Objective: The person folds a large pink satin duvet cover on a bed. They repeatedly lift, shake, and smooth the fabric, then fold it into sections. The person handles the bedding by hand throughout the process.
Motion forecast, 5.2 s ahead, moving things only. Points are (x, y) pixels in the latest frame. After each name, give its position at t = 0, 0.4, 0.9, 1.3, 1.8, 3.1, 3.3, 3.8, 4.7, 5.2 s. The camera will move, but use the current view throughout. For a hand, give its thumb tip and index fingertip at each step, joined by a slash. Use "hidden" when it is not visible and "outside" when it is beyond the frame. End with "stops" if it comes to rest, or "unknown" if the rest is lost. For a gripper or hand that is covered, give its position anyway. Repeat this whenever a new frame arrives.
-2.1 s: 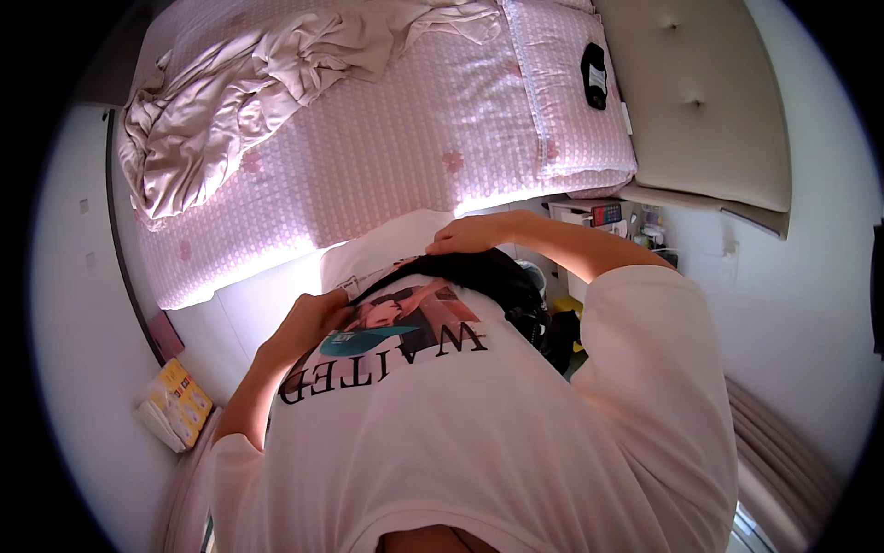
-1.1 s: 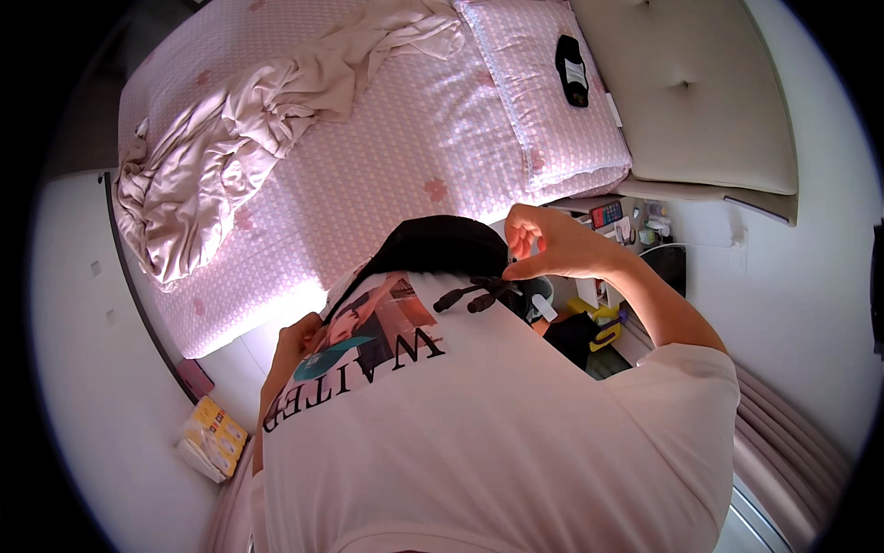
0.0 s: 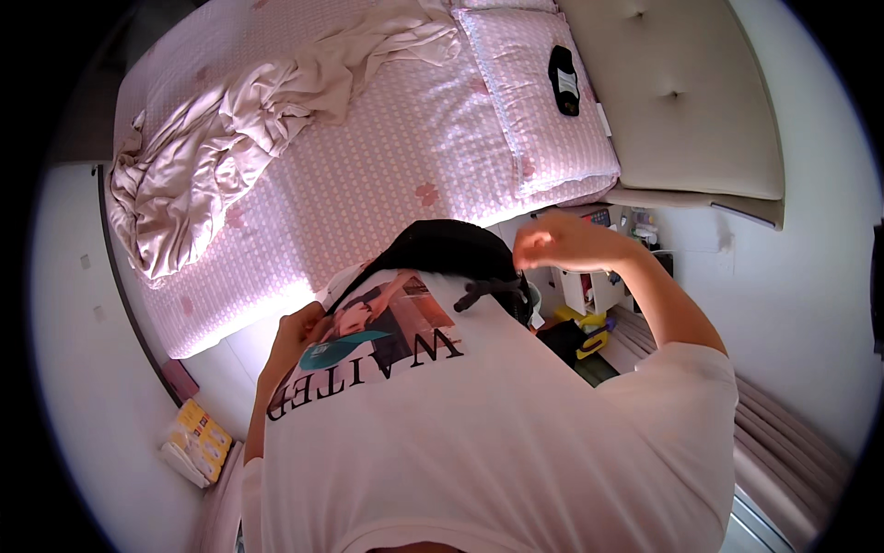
pink satin duvet cover: (249, 122) (249, 122) (249, 122) (249, 122) (237, 116) (312, 173) (315, 175) hidden (265, 91) (315, 112)
left hand: (329, 319)/(321, 330) (325, 342)/(322, 340) (321, 305)/(316, 307) (278, 158)/(268, 152) (282, 108)/(284, 106) (224, 359)/(229, 354) (246, 358)/(252, 355) unknown
right hand: (527, 270)/(527, 278) (406, 239)/(404, 238) (406, 216)/(407, 219) (378, 151)/(377, 152) (332, 155)/(329, 163) (548, 260)/(546, 257) (545, 302)/(543, 300) unknown

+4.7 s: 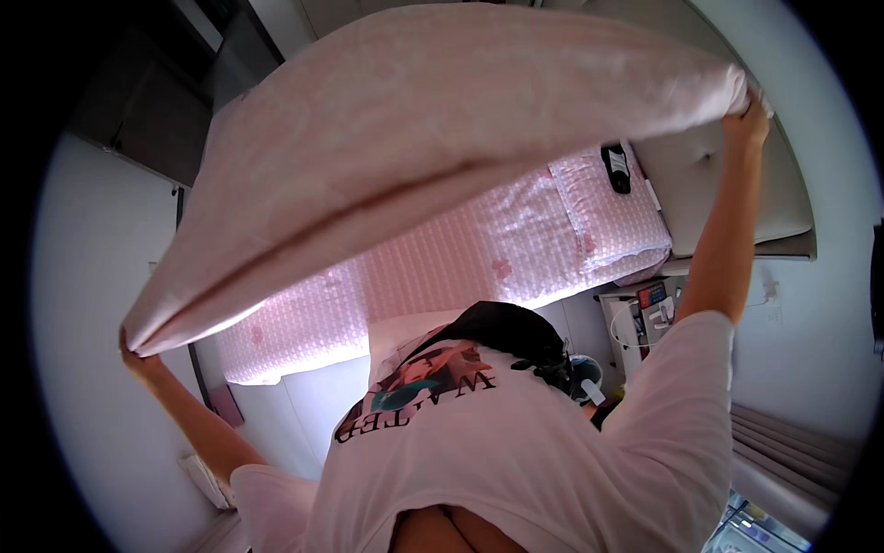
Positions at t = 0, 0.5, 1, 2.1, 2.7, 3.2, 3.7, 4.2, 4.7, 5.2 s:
pink satin duvet cover: (407, 131) (412, 182) (409, 224) (422, 209) (442, 233) (430, 237) (431, 238) (432, 243) (432, 250) (430, 251)
left hand: (133, 332)/(127, 332) (237, 362)/(228, 351) (268, 416)/(267, 415) (364, 283)/(372, 288) (359, 367)/(358, 371) (363, 374)/(360, 378) (364, 376)/(361, 380) (366, 375)/(363, 379) (365, 378)/(365, 383) (373, 372)/(370, 376)
right hand: (724, 87)/(734, 77) (662, 230)/(663, 234) (635, 310)/(644, 318) (585, 218)/(589, 230) (625, 290)/(633, 295) (563, 206)/(568, 200) (572, 179)/(578, 177) (597, 240)/(602, 233) (571, 180)/(577, 174) (582, 196)/(590, 188)

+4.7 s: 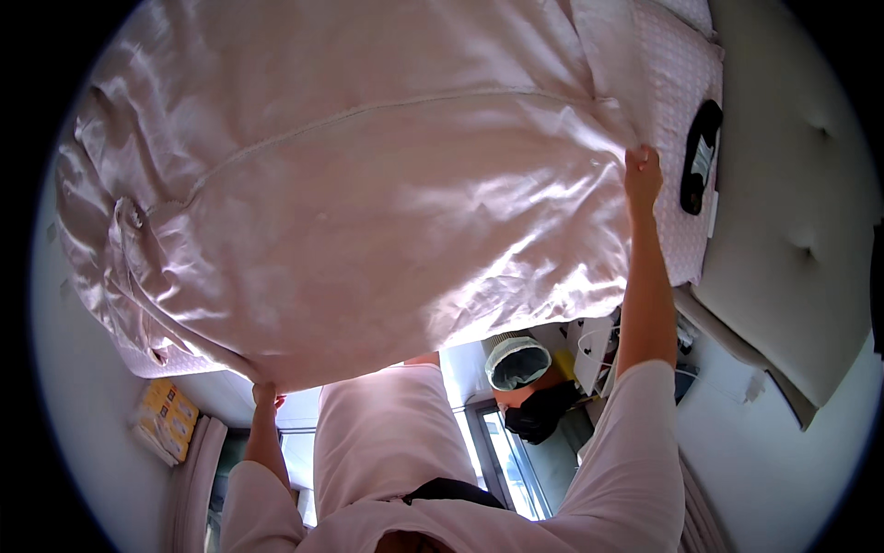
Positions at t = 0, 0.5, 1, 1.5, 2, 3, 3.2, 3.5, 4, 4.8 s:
pink satin duvet cover: (359, 173) (355, 173) (364, 171) (364, 171) (364, 171) (364, 171) (364, 171) (364, 171) (386, 136) (448, 141)
left hand: (270, 378)/(271, 379) (277, 377)/(275, 374) (344, 297)/(289, 268) (374, 278)/(313, 240) (367, 270)/(309, 235) (287, 276)/(287, 261) (292, 325)/(266, 311) (287, 349)/(274, 352) (461, 229)/(448, 230) (705, 172)/(686, 167)
right hand: (630, 160)/(642, 154) (634, 195)/(653, 191) (515, 109)/(528, 99) (549, 103)/(552, 102) (595, 316)/(599, 316) (559, 413)/(555, 415) (553, 391)/(562, 388) (574, 332)/(586, 328) (602, 290)/(621, 287) (641, 332)/(642, 330)

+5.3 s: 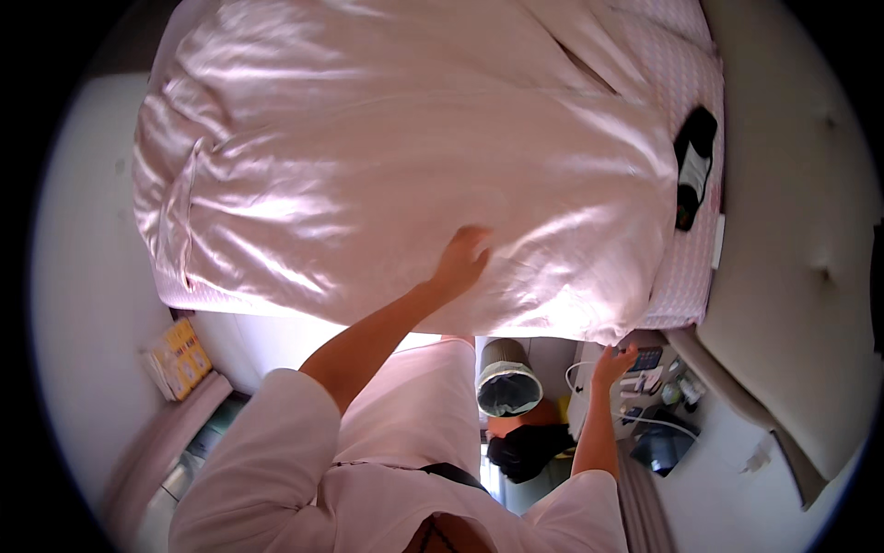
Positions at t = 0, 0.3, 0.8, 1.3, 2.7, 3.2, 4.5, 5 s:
pink satin duvet cover: (407, 159) (330, 161) (330, 161) (269, 136) (137, 194) (182, 165) (237, 128) (164, 128)
left hand: (488, 253)/(489, 233) (326, 352)/(322, 345) (311, 436)/(315, 435) (245, 396)/(251, 394) (96, 326)/(94, 315) (111, 282)/(114, 284) (107, 218)/(109, 218) (130, 173)/(134, 180)
right hand: (612, 344)/(629, 343) (573, 310)/(591, 293) (243, 293)/(247, 270) (198, 266)/(210, 253) (98, 292)/(107, 290) (134, 303)/(142, 283) (155, 167)/(165, 163) (103, 203)/(112, 190)

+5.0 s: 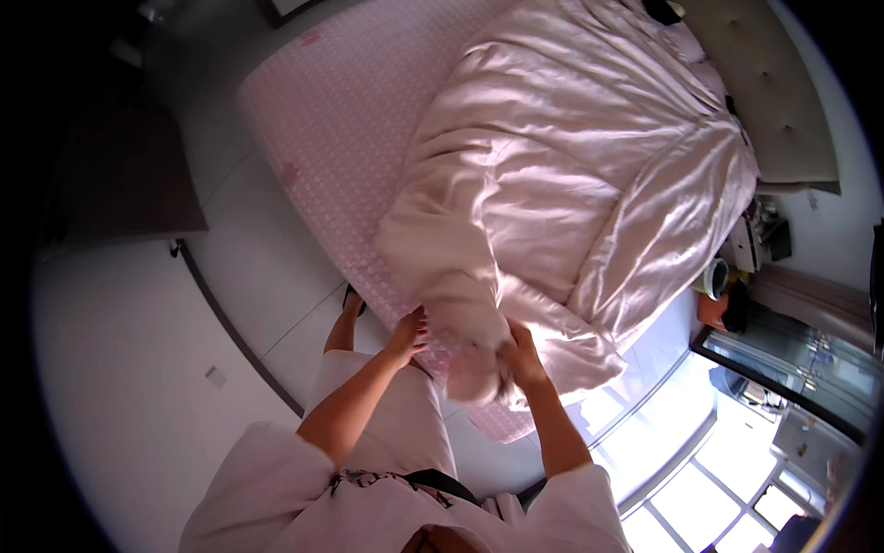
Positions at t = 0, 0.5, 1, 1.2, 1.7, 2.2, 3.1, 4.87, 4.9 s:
pink satin duvet cover: (566, 194) (609, 191) (524, 137) (522, 186) (526, 210) (526, 215) (558, 240) (557, 228) (555, 226)
left hand: (420, 314)/(427, 321) (492, 190)/(514, 195) outside (325, 38)/(310, 18) (333, 140)/(358, 159) (397, 183)/(395, 199) (397, 371)/(405, 367) (390, 209)/(420, 229) (391, 210)/(419, 228)
right hand: (496, 349)/(486, 324) (538, 454)/(552, 425) (356, 349)/(355, 321) (344, 316)/(348, 292) (436, 421)/(425, 408) (442, 471)/(438, 464) (534, 304)/(578, 328) (497, 279)/(489, 270) (490, 281)/(486, 274)

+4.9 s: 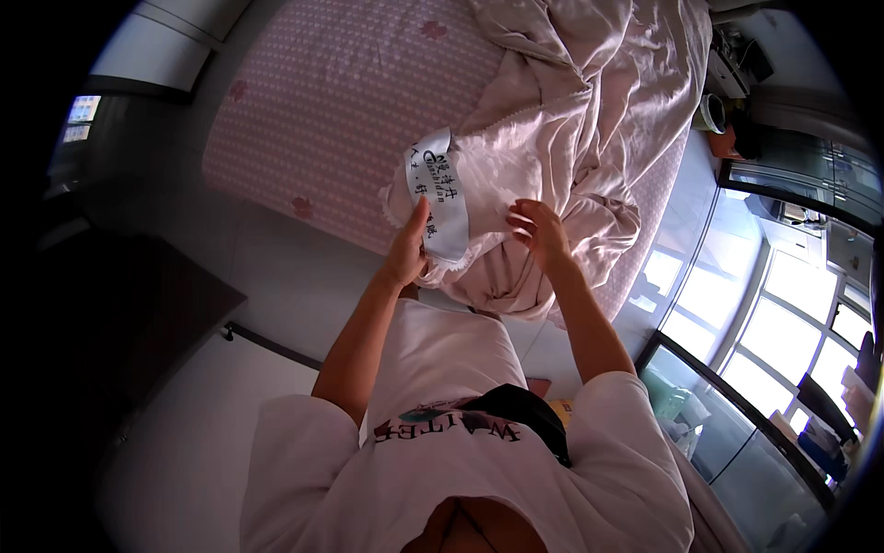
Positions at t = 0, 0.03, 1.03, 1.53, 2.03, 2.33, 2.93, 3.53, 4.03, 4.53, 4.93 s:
pink satin duvet cover: (559, 145) (557, 144) (404, 130) (454, 150) (506, 166) (524, 171) (516, 178) (483, 188) (483, 196) (497, 175) (532, 172)
left hand: (422, 198)/(450, 198) (422, 198)/(448, 198) (73, 211)/(82, 203) (321, 249)/(317, 246) (527, 262)/(523, 258) (447, 251)/(462, 250) (455, 302)/(454, 300) (452, 281)/(434, 281) (392, 337)/(389, 345) (509, 265)/(501, 265) (549, 195)/(534, 198)
right hand: (528, 204)/(518, 199) (524, 208)/(516, 203) (249, 177)/(240, 158) (580, 271)/(596, 276) (584, 265)/(592, 261) (513, 346)/(502, 333) (583, 247)/(585, 245) (583, 327)/(586, 321) (579, 339)/(582, 338) (538, 318)/(547, 312) (477, 330)/(484, 307)

